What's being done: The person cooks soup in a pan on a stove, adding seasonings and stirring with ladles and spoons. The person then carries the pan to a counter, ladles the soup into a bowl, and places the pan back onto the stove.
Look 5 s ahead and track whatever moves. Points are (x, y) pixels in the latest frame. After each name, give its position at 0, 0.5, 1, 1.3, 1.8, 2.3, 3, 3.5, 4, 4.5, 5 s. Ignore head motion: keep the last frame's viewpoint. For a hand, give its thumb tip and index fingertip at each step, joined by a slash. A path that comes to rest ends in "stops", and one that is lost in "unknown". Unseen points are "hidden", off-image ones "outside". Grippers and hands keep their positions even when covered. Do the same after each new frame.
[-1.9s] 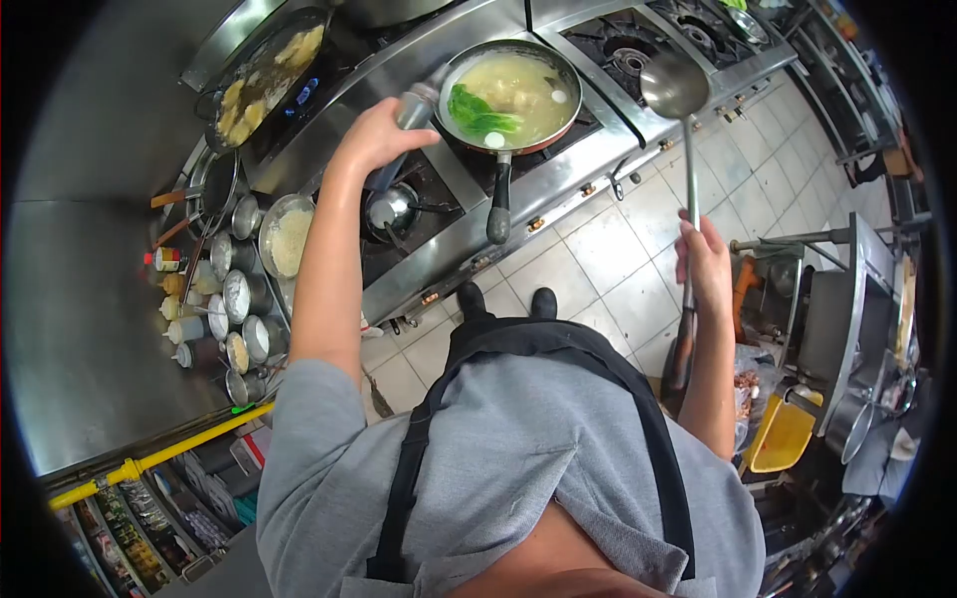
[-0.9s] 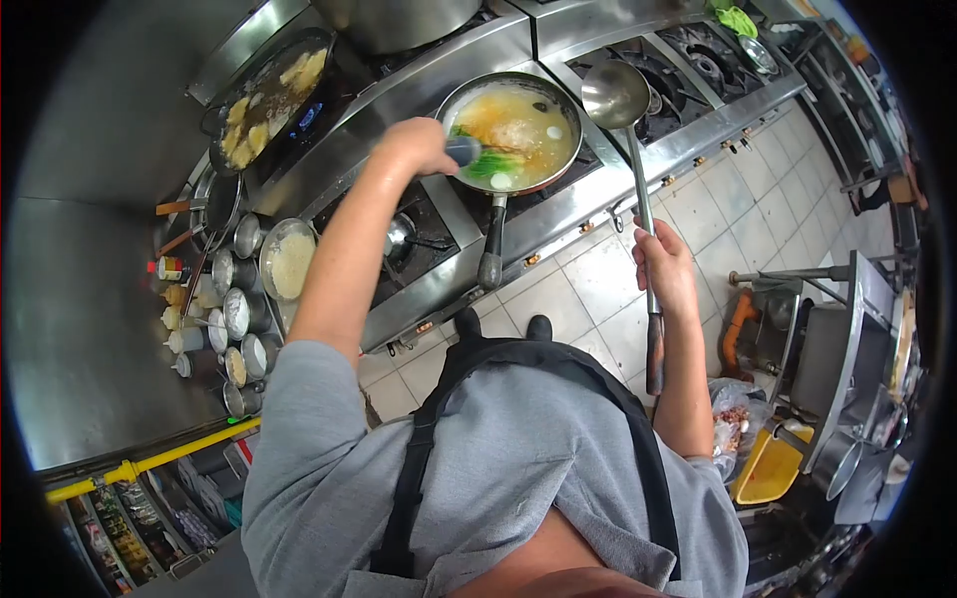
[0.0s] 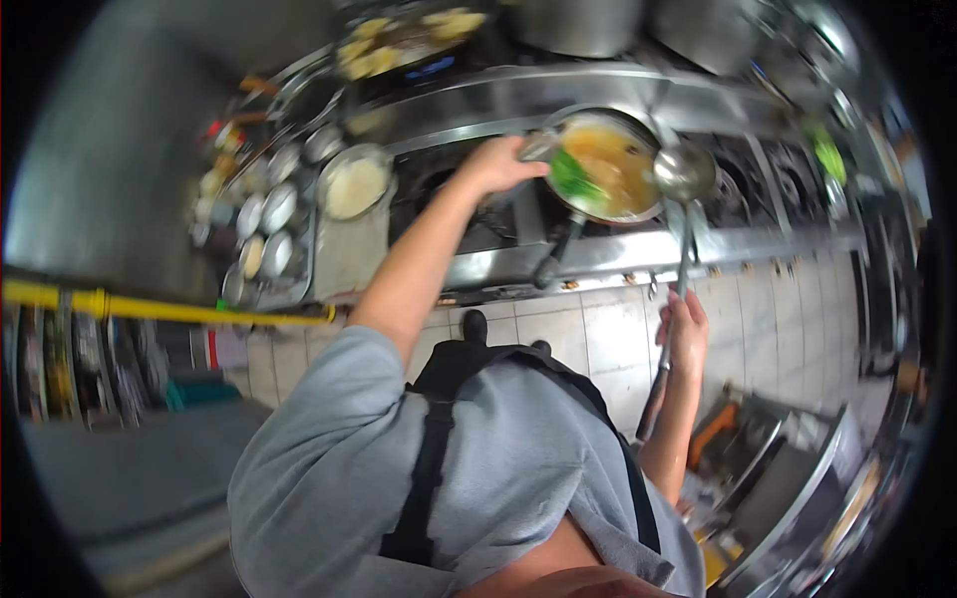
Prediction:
long steel ladle: (685, 247) (631, 194) (467, 187) (375, 214) (263, 251) (214, 368) (194, 372) (186, 370) (185, 356) (186, 354) (185, 348)
small squeeze bottle of dark sauce: (535, 147) (216, 209) (192, 263) (216, 259) stops
metal seasoning spoon: hidden hidden (229, 286) (229, 286) (229, 286) (229, 286) (223, 292) (220, 290) (200, 273) (227, 266) (217, 265)
left hand: (548, 173)/(529, 156) (229, 206)/(222, 200) (200, 261)/(189, 259) (224, 259)/(215, 257) (291, 308)/(290, 281) (204, 363)/(217, 368) (178, 377)/(192, 379) (170, 382)/(183, 379) (170, 366)/(184, 362) (171, 363)/(185, 359) (171, 355)/(184, 352)
right hand: (674, 295)/(668, 285) (632, 245)/(627, 237) (470, 249)/(475, 236) (371, 270)/(396, 233) (264, 263)/(266, 276) (234, 281)/(242, 278) (228, 266)/(235, 266) (230, 266)/(235, 269) (210, 250)/(217, 246) (241, 241)/(247, 242) (236, 239)/(240, 239)

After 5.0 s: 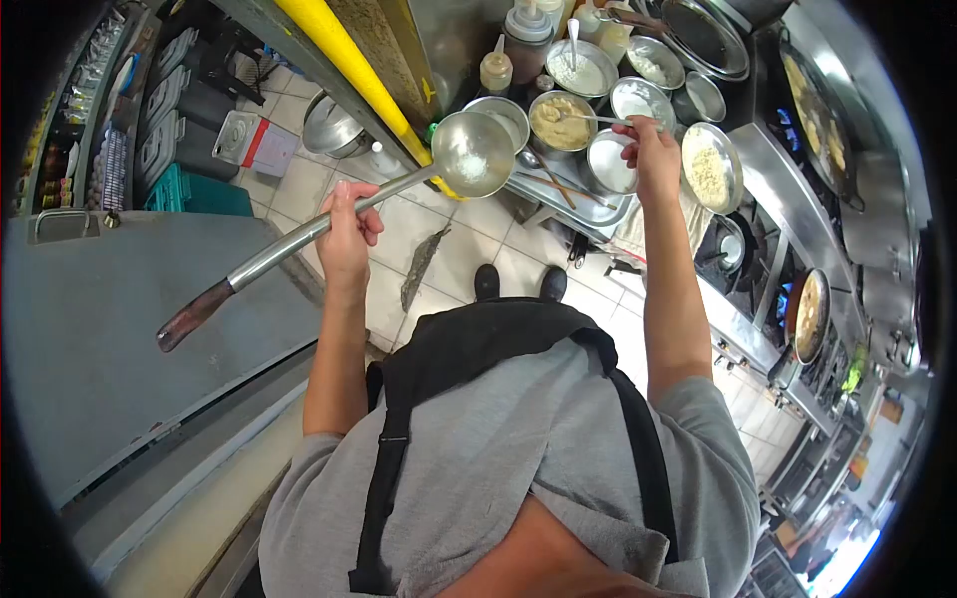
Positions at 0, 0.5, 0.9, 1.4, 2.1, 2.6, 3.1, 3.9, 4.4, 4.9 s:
long steel ladle: (389, 190) (425, 165) (428, 166) (451, 160) (444, 159) (475, 176) (719, 328) (805, 378) (810, 361) (817, 369)
metal seasoning spoon: (583, 117) (636, 162) (629, 173) (620, 139) (634, 151) (627, 166) stops
left hand: (339, 186)/(371, 191) (366, 156)/(401, 165) (367, 157)/(402, 167) (394, 145)/(427, 159) (385, 148)/(419, 160) (376, 162)/(427, 167) (727, 338)/(728, 322) (750, 404)/(755, 393) (793, 365)/(793, 355) (781, 385)/(787, 359)
right hand: (638, 120)/(628, 118) (672, 162)/(670, 162) (668, 178)/(658, 175) (668, 158)/(662, 152) (693, 164)/(683, 160) (663, 160)/(666, 174) (741, 307)/(727, 288) (796, 385)/(792, 380) (801, 380)/(798, 376) (805, 396)/(811, 384)

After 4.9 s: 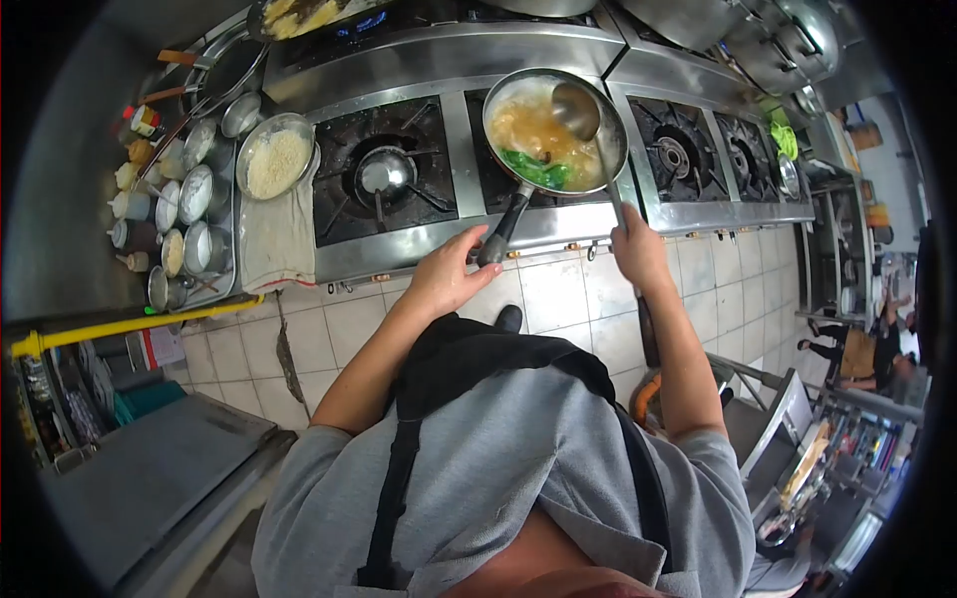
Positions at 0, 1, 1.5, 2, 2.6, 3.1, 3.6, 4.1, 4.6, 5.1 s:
long steel ladle: (610, 179) (650, 152) (639, 214) (634, 186) (590, 203) (496, 135) (360, 159) (266, 160) stops
mesh skimmer with dark wooden handle: (206, 99) (206, 99) (206, 99) (206, 99) (206, 99) (206, 99) (206, 99) (181, 79) outside outside
left hand: (497, 267)/(484, 225) (500, 273)/(482, 236) (503, 273)/(483, 233) (493, 279)/(473, 241) (312, 227)/(307, 213) (263, 178)/(262, 163) (150, 168)/(142, 163) (160, 181)/(161, 182) (209, 238)/(208, 205) (204, 256)/(206, 236)
right hand: (622, 230)/(624, 205) (662, 199)/(668, 165) (659, 228)/(648, 228) (657, 224)/(643, 211) (590, 232)/(593, 221) (499, 218)/(522, 184) (378, 203)/(388, 188) (247, 167)/(249, 160) (231, 45)/(245, 33) (264, 36)/(264, 43)

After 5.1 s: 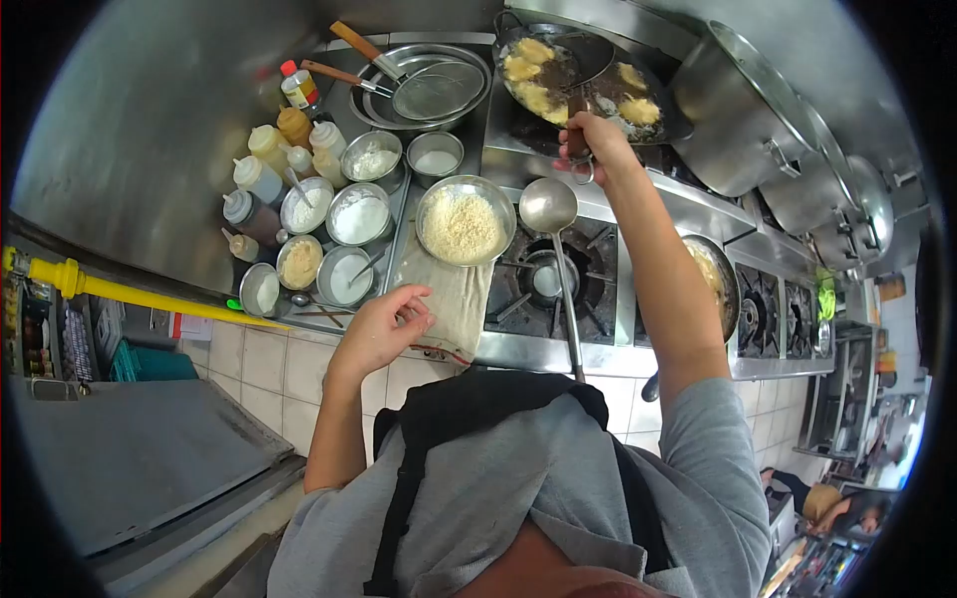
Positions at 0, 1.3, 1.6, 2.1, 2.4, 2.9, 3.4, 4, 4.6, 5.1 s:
mesh skimmer with dark wooden handle: (577, 78) (591, 58) (580, 64) (614, 79) (605, 87) (616, 93) (617, 104) (625, 93) (638, 102) (616, 105)
left hand: (431, 322)/(428, 296) (438, 317)/(435, 295) (447, 317)/(445, 296) (442, 321)/(442, 296) (447, 318)/(447, 293) (444, 315)/(444, 292) (451, 315)/(452, 293) stops
right hand: (571, 122)/(567, 129) (585, 138)/(590, 136) (581, 150)/(586, 142) (636, 191)/(630, 174) (632, 194)/(624, 179) (648, 209)/(640, 200) (665, 222)/(653, 211) (666, 221)/(657, 204) (664, 208)/(657, 211) (654, 225)/(644, 216)

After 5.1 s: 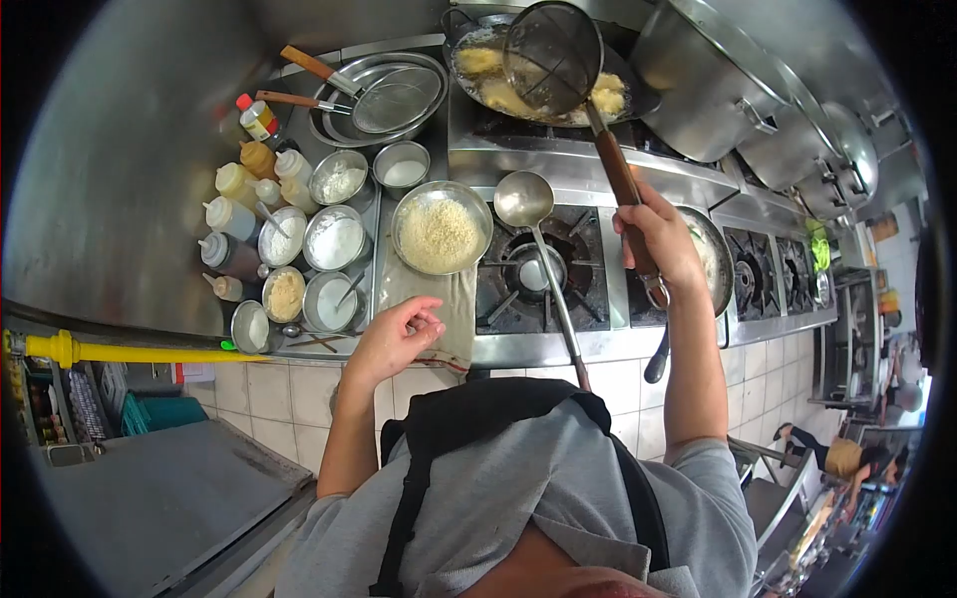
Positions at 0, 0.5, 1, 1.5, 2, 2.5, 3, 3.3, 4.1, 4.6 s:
mesh skimmer with dark wooden handle: (576, 87) (646, 69) (625, 93) (615, 94) (614, 56) (608, 59) (593, 53) (433, 35) (375, 128) (375, 128)
left hand: (439, 330)/(438, 306) (443, 334)/(441, 312) (440, 335)/(439, 311) (433, 330)/(433, 307) (430, 332)/(428, 310) (438, 329)/(436, 307) (443, 331)/(441, 309) (429, 343)/(427, 321) (468, 361)/(467, 344) (474, 421)/(468, 413)
right hand: (629, 208)/(618, 200) (657, 161)/(665, 143) (653, 162)/(648, 169) (663, 149)/(652, 159) (620, 124)/(620, 125) (630, 147)/(625, 146) (608, 139)/(599, 139) (475, 110)/(469, 113) (549, 340)/(545, 338) (569, 412)/(563, 403)

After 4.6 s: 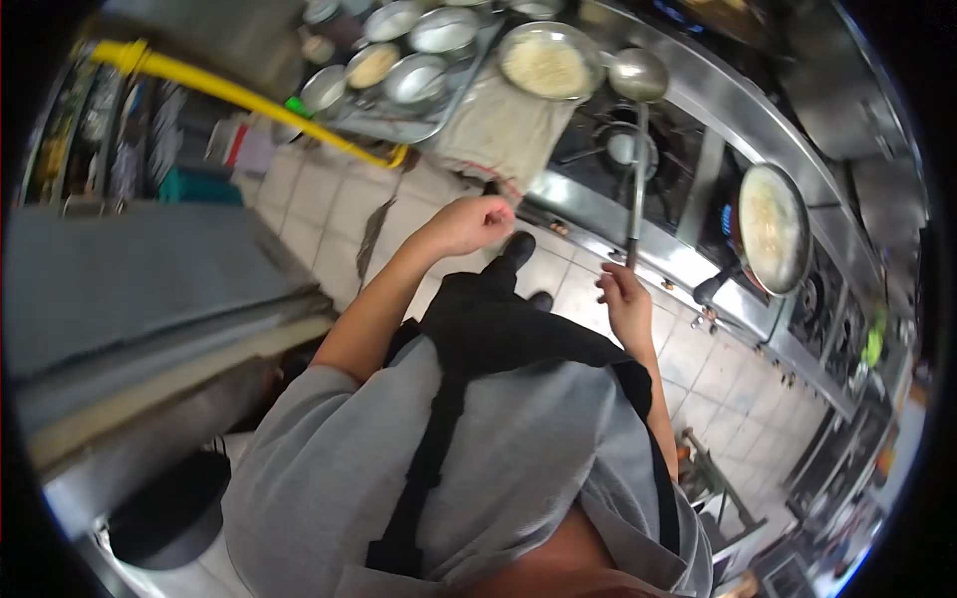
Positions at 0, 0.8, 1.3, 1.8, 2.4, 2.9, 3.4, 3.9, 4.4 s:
metal tasting spoon: hidden hidden hidden (396, 108) (380, 120) (485, 187) (697, 310) (798, 311) (787, 291)
stove burner knob: hidden hidden (673, 296) (677, 301) (677, 304) (696, 311) (718, 318) stops
left hand: (507, 232)/(505, 223) (401, 120)/(403, 112) (409, 121)/(413, 114) (387, 124)/(393, 115) (373, 139)/(384, 125) (473, 208)/(484, 197) (660, 306)/(668, 304) (603, 258)/(611, 241) (493, 327)/(486, 315)
right hand: (607, 277)/(604, 267) (633, 319)/(626, 322) (665, 279)/(676, 284) (671, 287)/(675, 293) (675, 292)/(669, 301) (653, 328)/(652, 328) (679, 298)/(662, 292) (808, 347)/(804, 336) (801, 306)/(796, 300)

